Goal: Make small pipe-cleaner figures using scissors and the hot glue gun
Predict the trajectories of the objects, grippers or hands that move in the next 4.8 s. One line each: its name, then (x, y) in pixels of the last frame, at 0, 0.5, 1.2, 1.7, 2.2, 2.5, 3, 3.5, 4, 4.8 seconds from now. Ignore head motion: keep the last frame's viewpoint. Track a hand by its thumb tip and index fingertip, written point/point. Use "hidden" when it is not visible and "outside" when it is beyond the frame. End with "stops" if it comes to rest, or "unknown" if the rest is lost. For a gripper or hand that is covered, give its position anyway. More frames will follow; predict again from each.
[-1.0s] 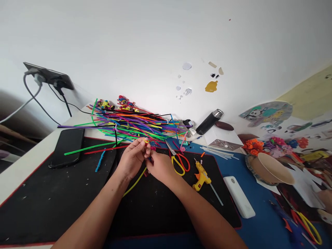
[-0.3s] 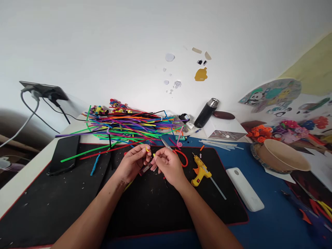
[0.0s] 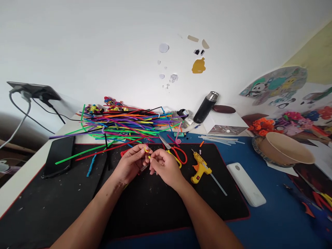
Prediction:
small red, yellow and black pipe-cleaner figure: (147, 152) (149, 152) (146, 151) (150, 154) (151, 155) (151, 155) (151, 155) (151, 155) (160, 163) (160, 169)
short yellow pipe-cleaner piece: (149, 157) (151, 156) (153, 155) (152, 155) (152, 155) (152, 156) (153, 156) (152, 156) (161, 151) (157, 161)
left hand: (145, 149)/(147, 149) (148, 151)/(149, 151) (145, 149)/(147, 148) (148, 152)/(150, 151) (150, 153)/(152, 153) (150, 153)/(151, 153) (150, 153)/(152, 153) (151, 154)/(151, 153) (158, 163)/(157, 162) (157, 163)/(157, 162)
right hand: (150, 160)/(152, 159) (152, 158)/(153, 159) (155, 152)/(156, 157) (155, 153)/(155, 159) (154, 153)/(155, 159) (155, 153)/(155, 159) (155, 153)/(156, 159) (155, 153)/(156, 159) (165, 149)/(165, 154) (160, 158)/(162, 164)

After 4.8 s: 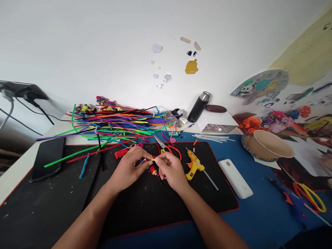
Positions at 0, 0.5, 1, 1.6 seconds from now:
short yellow pipe-cleaner piece: (152, 160) (152, 160) (146, 151) (144, 150)
left hand: (152, 162)/(151, 161) (152, 162)/(153, 163) (144, 151)/(143, 153) (144, 150)/(143, 154)
right hand: (155, 157)/(157, 163) (154, 160)/(155, 165) (170, 155)/(170, 150) (170, 158)/(167, 152)

